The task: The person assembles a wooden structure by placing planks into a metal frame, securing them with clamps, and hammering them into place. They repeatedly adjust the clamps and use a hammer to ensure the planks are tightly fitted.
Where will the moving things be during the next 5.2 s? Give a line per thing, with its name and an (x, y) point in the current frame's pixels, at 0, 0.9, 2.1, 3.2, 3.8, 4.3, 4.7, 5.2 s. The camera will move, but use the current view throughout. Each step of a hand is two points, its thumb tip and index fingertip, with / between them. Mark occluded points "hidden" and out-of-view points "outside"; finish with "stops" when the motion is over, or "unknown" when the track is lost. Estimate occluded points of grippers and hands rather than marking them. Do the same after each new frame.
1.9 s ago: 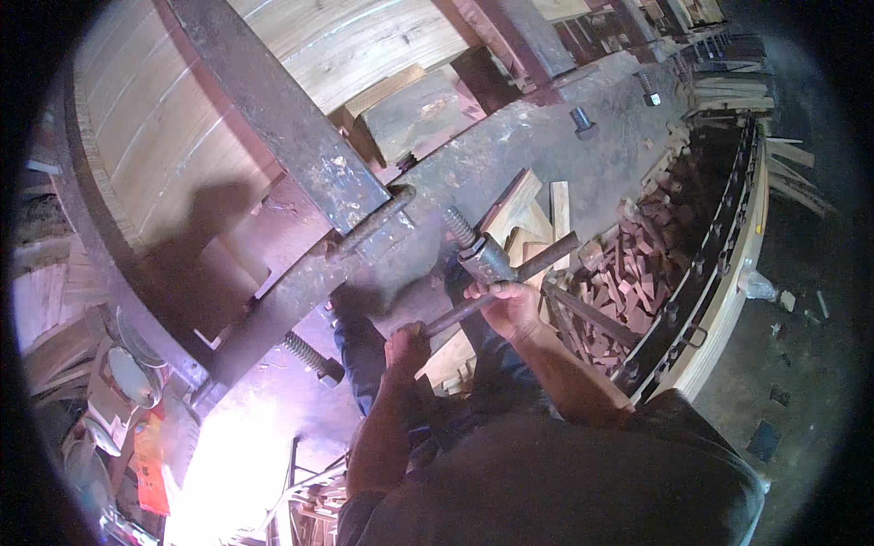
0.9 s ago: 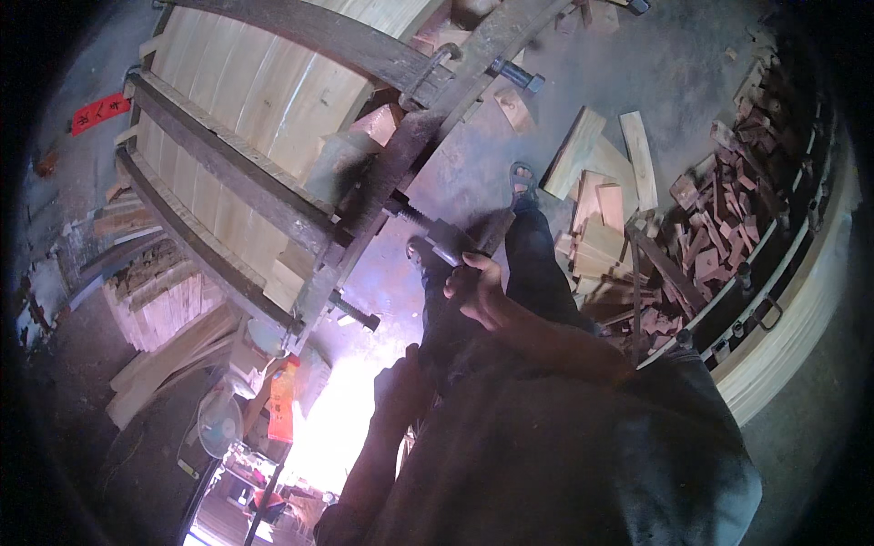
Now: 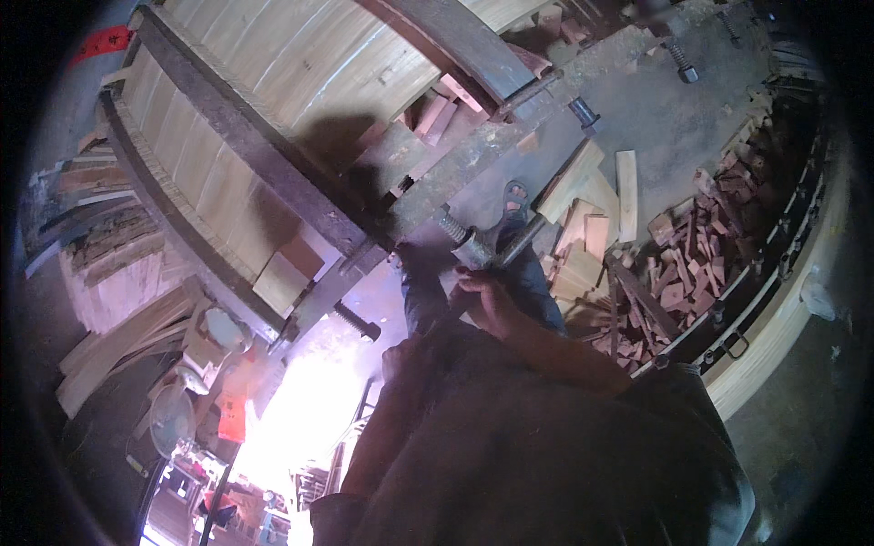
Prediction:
T-handle socket wrench: (489, 268) (522, 272) (497, 241) (443, 329) (427, 333) (422, 330) (434, 320) (436, 318)
threaded clamp bolt: (452, 227) (481, 233) (460, 239) stops
threaded clamp bolt: (356, 321) (356, 321) (356, 321) (356, 321) (360, 309) (358, 311) (360, 308) (369, 302)
left hand: (430, 351)/(418, 349) (537, 279)/(529, 257) (248, 260)/(215, 252) (242, 271)/(212, 259) (253, 268)/(218, 254) stops
right hand: (462, 283)/(455, 274) (561, 214)/(539, 208) (519, 231)/(500, 226) (426, 334)/(433, 327) (419, 327)/(425, 313) (421, 321)/(426, 315) (526, 252)/(508, 260) (522, 258)/(514, 264)

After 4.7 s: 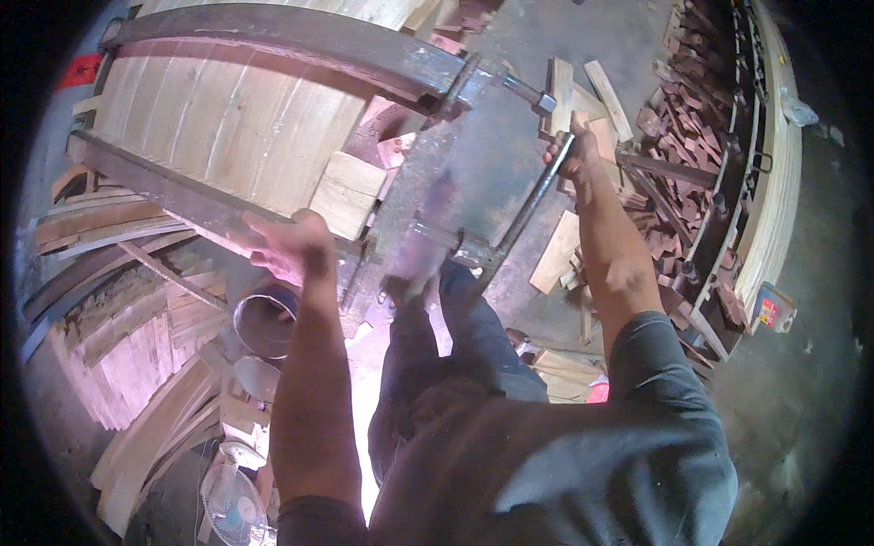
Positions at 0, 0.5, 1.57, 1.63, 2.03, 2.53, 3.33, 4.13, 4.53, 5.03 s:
T-handle socket wrench: (513, 232) (514, 232) (524, 256) (537, 251) (530, 248) (557, 259) (546, 238) (547, 278) (520, 299) (508, 371)
threaded clamp bolt: (437, 235) (443, 227) (441, 240) (442, 235) (435, 231) (448, 236) hidden hidden hidden (459, 290)
left hand: (297, 218)/(244, 215) (299, 214)/(243, 216) (299, 214)/(245, 217) (300, 214)/(244, 217) (298, 215)/(243, 217) (299, 209)/(241, 214) (562, 198)/(579, 207) (588, 237)/(571, 250) (570, 273)/(566, 278) (545, 349)/(537, 345)
right hand: (572, 123)/(562, 133) (572, 127)/(568, 134) (549, 195)/(548, 191) (560, 205)/(558, 197) (547, 213)/(553, 201) (629, 221)/(600, 232) (575, 207)/(549, 210) (572, 245)/(558, 238) (548, 271)/(544, 248) (526, 352)/(513, 347)

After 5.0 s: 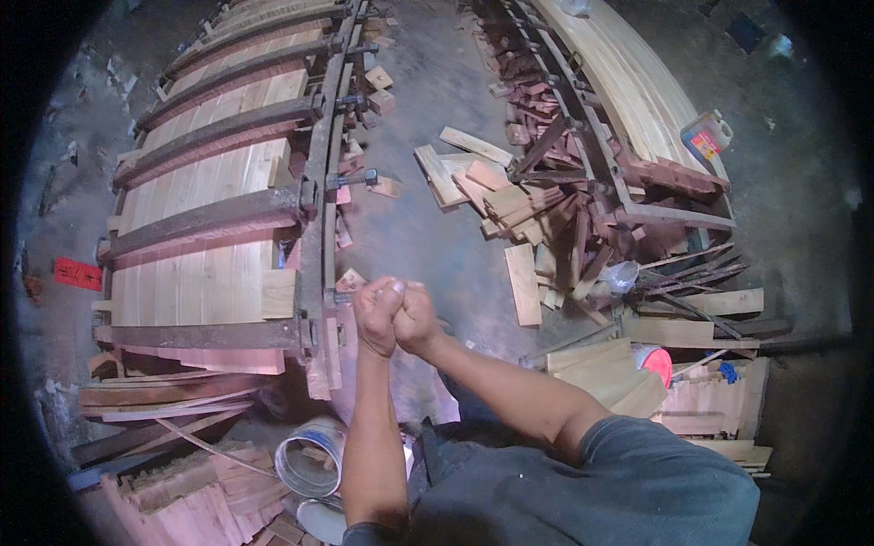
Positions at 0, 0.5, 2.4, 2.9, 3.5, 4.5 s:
T-handle socket wrench: (393, 322) (396, 341) (401, 367) (395, 315) (429, 318) (418, 313)
threaded clamp bolt: (344, 298) (346, 315) (330, 370) (339, 315) (357, 298) (351, 295)
left hand: (395, 284)/(404, 293) (410, 383)/(422, 374) (400, 357)/(399, 355) (410, 340)/(395, 331) (428, 408)/(406, 390) (443, 372)/(423, 363)
right hand: (389, 297)/(384, 302) (401, 388)/(398, 387) (398, 373)/(411, 366) (394, 329)/(391, 316) (418, 313)/(420, 309) (405, 319)/(404, 320)

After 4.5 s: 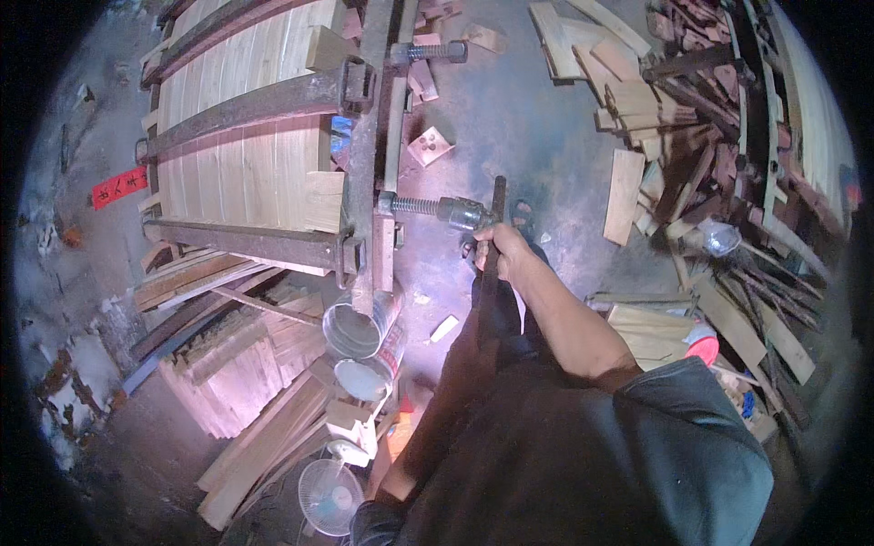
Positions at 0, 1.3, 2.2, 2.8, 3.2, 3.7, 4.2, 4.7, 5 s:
T-handle socket wrench: (492, 246) (507, 225) (500, 209) (617, 253) (751, 218) (813, 128) (817, 134) stops
threaded clamp bolt: (417, 206) (447, 192) (419, 208) (429, 210) stops
flat grey-brown wooden block: (325, 49) (325, 49) (325, 49) (325, 49) (325, 49) (325, 49) (325, 49) (354, 56) hidden
left hand: (493, 344)/(478, 318) (361, 316)/(342, 299) (317, 235)/(304, 226) (315, 229)/(304, 222) (311, 237)/(291, 227) (422, 302)/(394, 289) (397, 172)/(353, 161) (343, 69)/(321, 71) (342, 59)/(335, 60)
right hand: (477, 238)/(476, 239) (482, 251)/(488, 252) (496, 180)/(493, 187) (615, 241)/(630, 246) (749, 196)/(760, 193) (811, 146)/(821, 144) (798, 164)/(804, 159) (789, 243)/(787, 241) (758, 170)/(753, 152)

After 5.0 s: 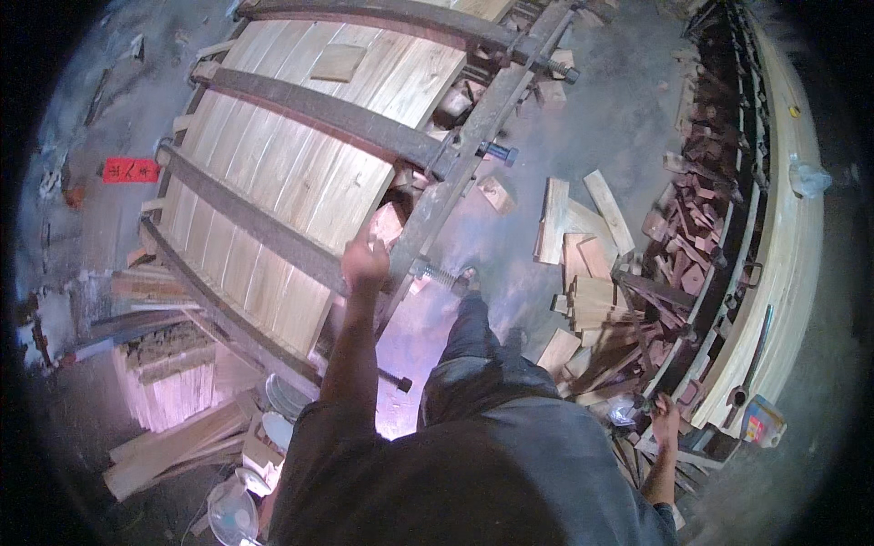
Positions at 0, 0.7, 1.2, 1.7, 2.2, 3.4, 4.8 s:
left hand: (376, 239)/(369, 228) (405, 278)/(394, 254) (397, 276)/(392, 267) (379, 252)/(368, 254) (410, 43)/(381, 50) (418, 37)/(378, 43) (402, 10)/(372, 22)
right hand: (654, 409)/(658, 394) (601, 389)/(599, 380) (602, 337)/(602, 328) (651, 268)/(649, 262) (684, 157)/(675, 145) outside outside

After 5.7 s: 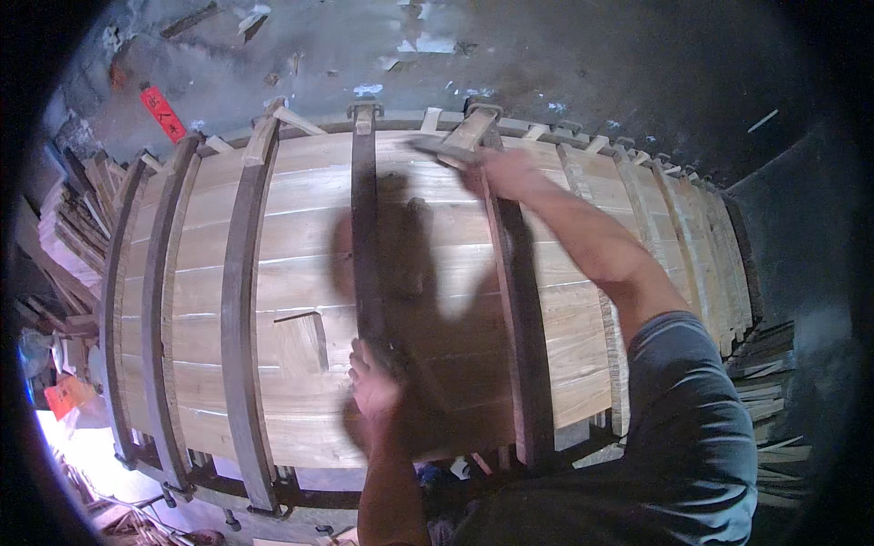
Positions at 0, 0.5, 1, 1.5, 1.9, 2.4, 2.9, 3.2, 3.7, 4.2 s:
wooden-handled hammer: (453, 154) (344, 180) (423, 133) (425, 198) (595, 144) (565, 235) (567, 267) stops
long wooden wedge: (467, 135) (467, 135) (467, 135) (467, 135) (467, 135) (467, 135) (482, 135) (514, 139) (512, 138) (534, 153)
right hand: (484, 176)/(493, 169) (420, 192)/(414, 175) (437, 149)/(438, 140) (442, 224)/(446, 222) (562, 164)/(561, 165) (560, 260)/(564, 258) (461, 159)/(484, 139) (520, 166)/(524, 145) (516, 162)/(538, 141) (539, 173)/(548, 158)

